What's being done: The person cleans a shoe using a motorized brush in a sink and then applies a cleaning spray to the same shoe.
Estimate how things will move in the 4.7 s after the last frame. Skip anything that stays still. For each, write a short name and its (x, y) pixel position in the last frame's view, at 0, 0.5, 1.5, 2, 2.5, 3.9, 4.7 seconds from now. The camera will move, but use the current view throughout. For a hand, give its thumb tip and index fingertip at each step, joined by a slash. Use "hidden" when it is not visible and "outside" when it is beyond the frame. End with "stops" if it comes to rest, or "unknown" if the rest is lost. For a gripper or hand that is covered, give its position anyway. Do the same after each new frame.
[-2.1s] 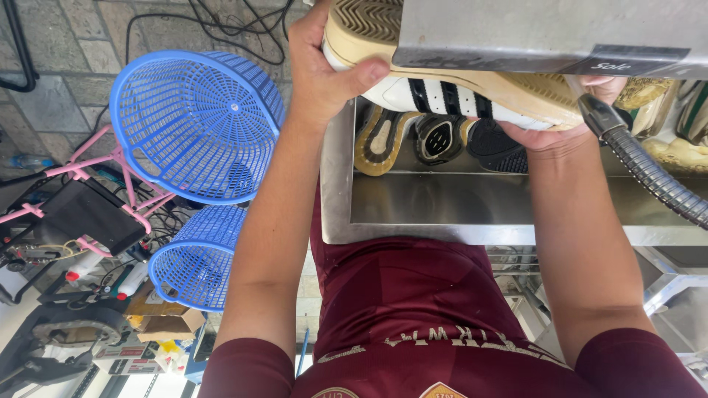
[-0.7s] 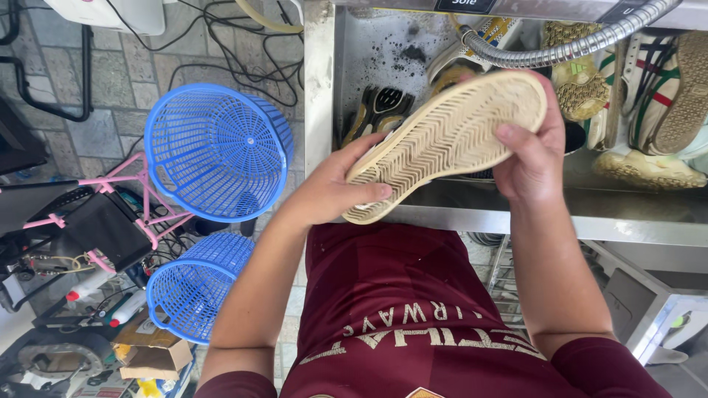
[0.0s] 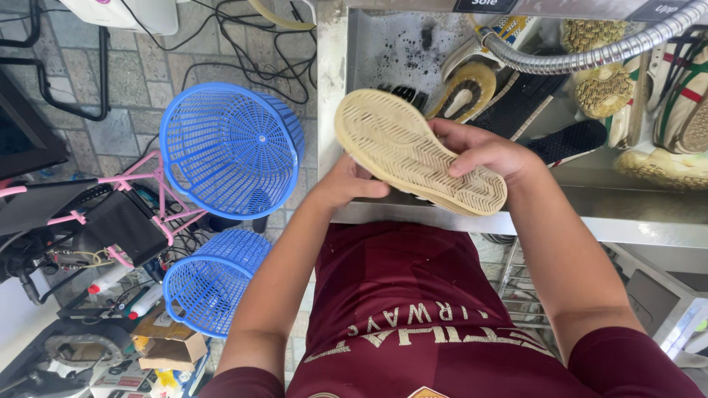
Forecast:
white sneaker with black stripes: (418, 155) (384, 81) (378, 80) (375, 85) (364, 84) (371, 82) (370, 108)
left hand: (389, 189)/(399, 131) (365, 104)/(354, 72) (384, 85)/(357, 29) (391, 90)/(365, 32) (386, 91)/(369, 49) (391, 89)/(376, 41) (380, 145)/(388, 110)
right hand: (455, 172)/(410, 132) (454, 79)/(440, 58) (470, 47)/(453, 41) (462, 41)/(446, 37) (468, 39)/(445, 34) (488, 38)/(455, 28) (488, 75)/(473, 63)

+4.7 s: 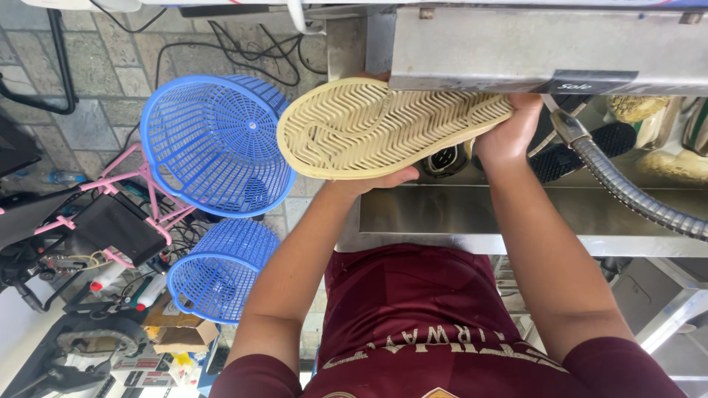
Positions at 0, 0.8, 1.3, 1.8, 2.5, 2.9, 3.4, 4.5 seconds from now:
white sneaker with black stripes: (393, 126) (385, 102) (395, 91) (390, 94) (373, 86) (362, 90) (356, 102) (387, 84)
flexible metal hose with nozzle: (622, 188) (630, 229) (634, 197) stops
left hand: (411, 175)/(415, 131) (408, 133)/(400, 92) (418, 108)/(408, 75) (424, 110)/(408, 67) (426, 105)/(420, 74) (416, 115)/(413, 79) (400, 102)/(401, 75) (432, 121)/(426, 76)
right hand: (525, 80)/(507, 65) (584, 214)/(584, 168) (544, 60)/(500, 42) (516, 48)/(482, 32) (512, 43)/(472, 23) (498, 42)/(464, 25) (489, 45)/(449, 29) (522, 45)/(479, 23)

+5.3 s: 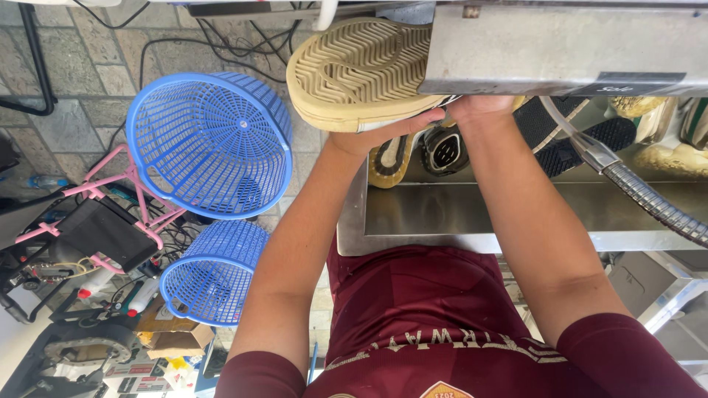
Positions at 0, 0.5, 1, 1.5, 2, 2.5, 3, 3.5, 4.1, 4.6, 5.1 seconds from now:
white sneaker with black stripes: (387, 81) (396, 85) (452, 203) (467, 240) (434, 209) (408, 129) (440, 86) (438, 94) (431, 132) (432, 117) (458, 85)
left hand: (430, 120)/(419, 71) (409, 149)/(394, 88) (372, 212)/(359, 160) (371, 237)/(355, 186) (348, 226)/(311, 129) (355, 163)/(303, 44) (385, 63)/(402, 24) (383, 86)/(404, 48) (410, 215)/(394, 161) (383, 117)/(373, 42) (391, 96)/(378, 14)
right hand: (519, 35)/(475, 10) (542, 67)/(495, 29) (563, 206)/(542, 144) (596, 274)/(587, 186) (564, 245)/(549, 163) (513, 156)/(487, 102) (464, 131)/(485, 79) (468, 143)/(495, 73) (442, 115)/(422, 68) (521, 103)/(461, 72) (537, 115)/(550, 66)

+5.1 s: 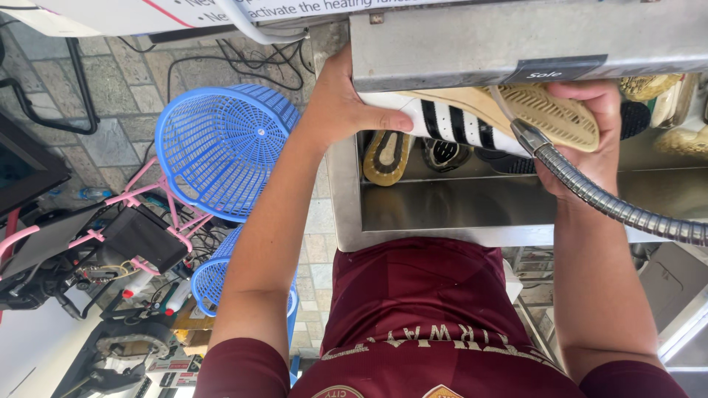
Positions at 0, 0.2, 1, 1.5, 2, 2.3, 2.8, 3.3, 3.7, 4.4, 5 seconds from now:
white sneaker with black stripes: (470, 115) (467, 109) (466, 110) (468, 109) (470, 109) (470, 106) (470, 104) (458, 102) (468, 102) (466, 102) (521, 128)
left hand: (405, 127)/(391, 51) (403, 115)/(386, 42) (396, 114)/(376, 30) (399, 112)/(377, 34) (399, 110)/(376, 34) (395, 109)/(376, 32) (392, 106)/(369, 26) (379, 94)/(360, 29) (391, 103)/(367, 26) (390, 105)/(371, 31) (454, 168)/(432, 79)
right hand: (550, 144)/(563, 94) (556, 137)/(562, 90) (528, 118)/(563, 92) (547, 133)/(571, 66) (548, 123)/(571, 69) (548, 127)/(577, 60) (550, 119)/(575, 53) (543, 106)/(560, 61) (552, 110)/(572, 59) (550, 116)/(575, 52) (574, 194)/(651, 106)

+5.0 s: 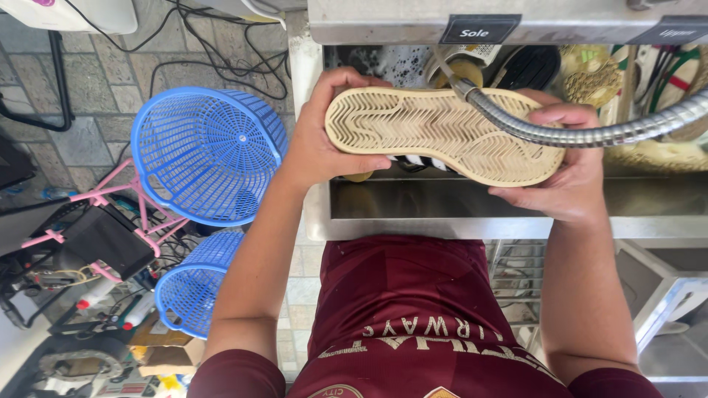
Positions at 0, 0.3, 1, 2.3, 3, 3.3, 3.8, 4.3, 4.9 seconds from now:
white sneaker with black stripes: (442, 133) (453, 110) (373, 71) (326, 87) (313, 82) (323, 86) (361, 88) (361, 86) (328, 89)
left hand: (387, 167)/(367, 84) (403, 144)/(380, 70) (326, 60)/(319, 23) (277, 51)/(267, 18) (266, 48)/(255, 13) (271, 50)/(262, 20) (294, 46)/(294, 24) (293, 45)/(295, 28) (262, 117)/(253, 49)
right hand: (489, 195)/(543, 118) (545, 136)/(545, 63) (465, 58)/(446, 59) (452, 37)/(406, 34) (436, 29)/(389, 19) (453, 28)/(405, 23) (480, 53)/(449, 36) (482, 48)/(449, 29) (443, 82)/(403, 60)

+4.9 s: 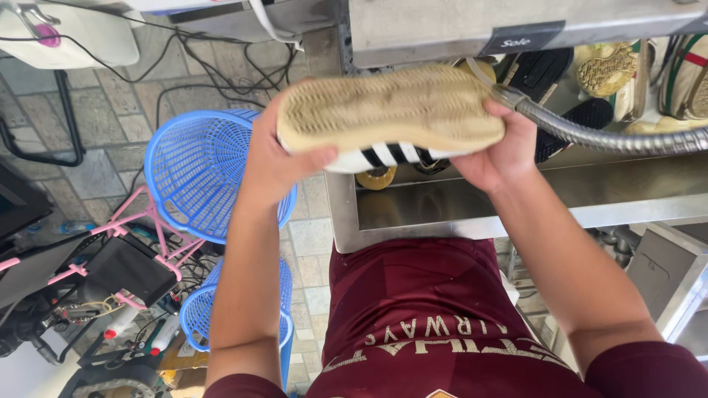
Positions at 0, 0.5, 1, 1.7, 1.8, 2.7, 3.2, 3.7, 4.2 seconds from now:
white sneaker with black stripes: (389, 117) (436, 180) (460, 138) (419, 105) (419, 99) (416, 92) (452, 96) (467, 92) (473, 88)
left hand: (337, 151)/(320, 89) (364, 240)/(352, 153) (421, 236)/(400, 184) (350, 72)/(380, 73) (350, 70)/(382, 74) (334, 40)/(350, 41) (332, 42)/(362, 43) (353, 34)/(378, 30) (336, 19)/(370, 8)
right hand: (497, 100)/(453, 82) (555, 173)/(535, 117) (461, 171)/(463, 108) (505, 111)/(463, 95) (508, 98)/(463, 89) (544, 31)/(465, 29) (557, 44)/(491, 53) (566, 22)/(496, 45) (573, 27)/(496, 41)

